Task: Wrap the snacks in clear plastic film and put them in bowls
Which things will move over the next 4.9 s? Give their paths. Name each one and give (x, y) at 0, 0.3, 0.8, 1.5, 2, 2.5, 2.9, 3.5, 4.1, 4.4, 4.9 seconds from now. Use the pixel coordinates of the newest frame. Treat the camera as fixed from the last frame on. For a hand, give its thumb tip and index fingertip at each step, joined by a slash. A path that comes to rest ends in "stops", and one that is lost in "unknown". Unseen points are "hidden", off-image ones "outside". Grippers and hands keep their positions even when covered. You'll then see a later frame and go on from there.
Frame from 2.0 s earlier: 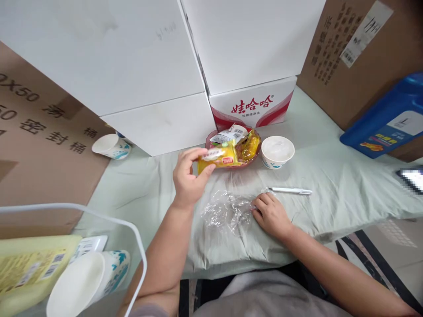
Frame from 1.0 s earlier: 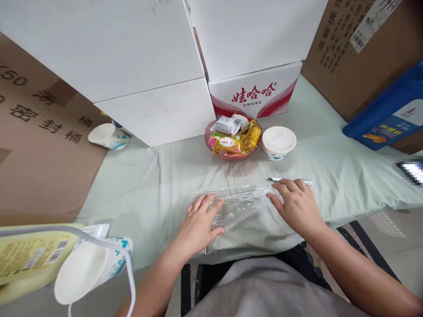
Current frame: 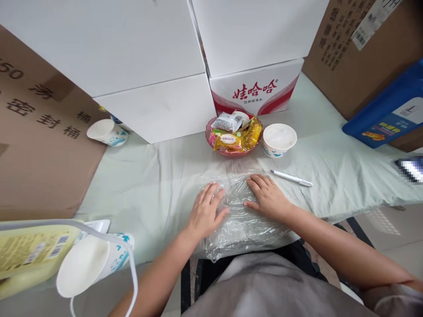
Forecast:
clear plastic film sheet: (243, 216) (243, 213) (244, 211) (238, 205) (236, 204) (238, 203) (234, 205) (236, 197) (235, 195) (238, 199) (244, 202)
left hand: (225, 208)/(223, 188) (221, 212)/(221, 194) (205, 243)/(213, 242) (205, 206)/(206, 209) (239, 215)/(240, 202) (241, 222)/(241, 198) (208, 226)/(208, 213) (198, 206)/(200, 204) (205, 196)/(204, 190) (234, 201)/(227, 185) (246, 219)/(251, 195)
right hand: (244, 204)/(247, 178) (249, 203)/(252, 175) (284, 229)/(271, 224) (271, 190)/(267, 187) (268, 188)/(267, 183) (251, 211)/(247, 189) (265, 222)/(259, 201) (276, 194)/(272, 194) (262, 188)/(263, 185) (265, 208)/(266, 208) (261, 237)/(245, 223)

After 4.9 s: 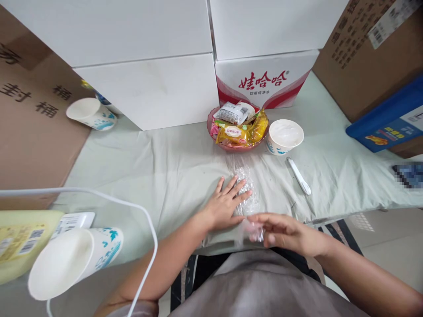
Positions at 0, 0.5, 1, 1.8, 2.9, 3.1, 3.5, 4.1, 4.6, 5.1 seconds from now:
clear plastic film sheet: (246, 199) (244, 184) (240, 183) (241, 189) (242, 187) (240, 187) (239, 187) (237, 187) (237, 182) (238, 182)
left hand: (245, 217)/(251, 192) (243, 210)/(243, 200) (236, 201)/(241, 198) (231, 188)/(239, 185) (236, 212)/(244, 210) (234, 201)/(238, 197) (236, 204)/(236, 193) (235, 202)/(236, 193) (230, 189)/(231, 183) (230, 188)/(236, 180)
right hand: (265, 237)/(248, 222) (252, 176)/(248, 169) (249, 184)/(246, 166) (245, 207)/(237, 192) (240, 187)/(234, 179) (238, 195)/(233, 180) (242, 200)/(239, 178) (245, 193)/(240, 194) (241, 180)/(239, 174) (241, 177)/(241, 169)

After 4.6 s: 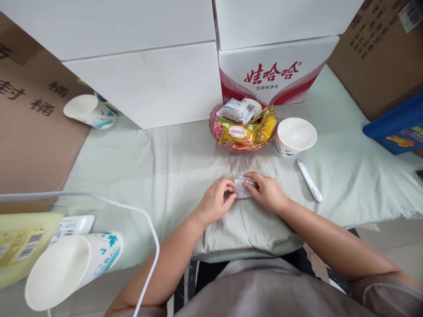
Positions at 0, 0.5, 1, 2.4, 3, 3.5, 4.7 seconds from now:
yellow snack packet with white label: (237, 135) (237, 135) (237, 135) (237, 135) (237, 135) (292, 126) hidden
clear plastic film sheet: (242, 187) (242, 186) (249, 177) (347, 103) hidden hidden hidden
white paper cup with teal print: (295, 137) (295, 137) (295, 137) (338, 111) (332, 70) (332, 70) hidden
pink bowl of snacks: (243, 127) (243, 127) (243, 127) (243, 127) (242, 128) (300, 126) (337, 90)
right hand: (246, 184)/(244, 177) (246, 180)/(246, 171) (247, 186)/(246, 172) (341, 120)/(337, 121) (276, 138)/(270, 125) (322, 143)/(324, 136) (266, 118)/(273, 109)

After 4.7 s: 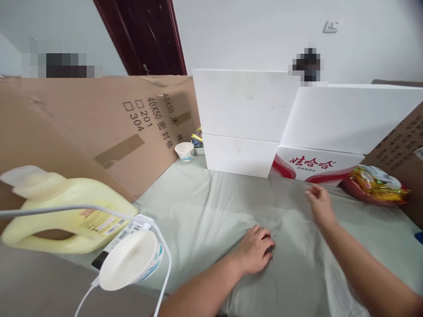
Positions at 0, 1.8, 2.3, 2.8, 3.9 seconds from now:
white paper cup with teal print: (185, 151) hidden (187, 180) (195, 210) (317, 210)
white square bowl: (199, 149) hidden (191, 162) (195, 188) (210, 210)
bunch of film-wrapped snacks: (198, 138) hidden (191, 150) (195, 177) (211, 199)
right hand: (306, 191)/(312, 186) (235, 220)/(230, 217) (238, 215)/(233, 215) (235, 219)/(233, 215) (316, 217)/(338, 208)

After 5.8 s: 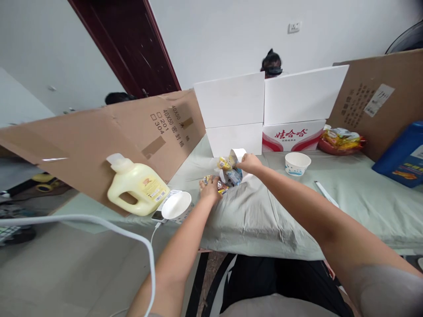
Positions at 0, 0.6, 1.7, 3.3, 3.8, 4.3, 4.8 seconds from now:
white square bowl: (236, 162) (236, 161) (260, 170) (276, 162) stops
bunch of film-wrapped snacks: (221, 178) (223, 184) hidden (209, 183) stops
small blue snack packet: hidden hidden (254, 172) (275, 188) (274, 188) (278, 188) (277, 187)
clear plastic film sheet: hidden hidden (254, 172) (275, 188) (275, 187) (279, 186) (279, 185)
left hand: (224, 196)/(218, 178) (235, 184)/(238, 164) unknown
right hand: (237, 167)/(241, 164) (237, 171)/(239, 167) (274, 171)/(274, 176) (287, 172)/(290, 166) (297, 175)/(298, 172) (294, 189)/(289, 184) (301, 186)/(299, 181)

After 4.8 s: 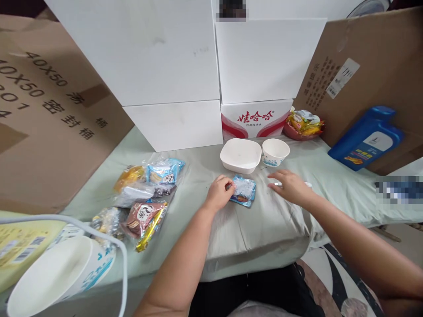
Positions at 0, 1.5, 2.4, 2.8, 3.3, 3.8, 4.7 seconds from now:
small blue snack packet: (243, 191) (236, 192) (242, 194) (241, 200) (241, 203) (240, 216) (242, 155)
clear plastic film sheet: (245, 188) (236, 184) (232, 187) (234, 188) (234, 188) (228, 192) (232, 216)
left hand: (235, 186)/(234, 188) (230, 186)/(231, 183) (246, 207)/(243, 181) (247, 208)/(243, 188) (245, 212)/(245, 195) (246, 227)/(244, 206) unknown
right hand: (269, 185)/(266, 179) (252, 205)/(252, 204) (252, 190)/(244, 182) (251, 191)/(246, 188) (251, 193)/(242, 185) (249, 193)/(243, 187) (249, 201)/(243, 195)

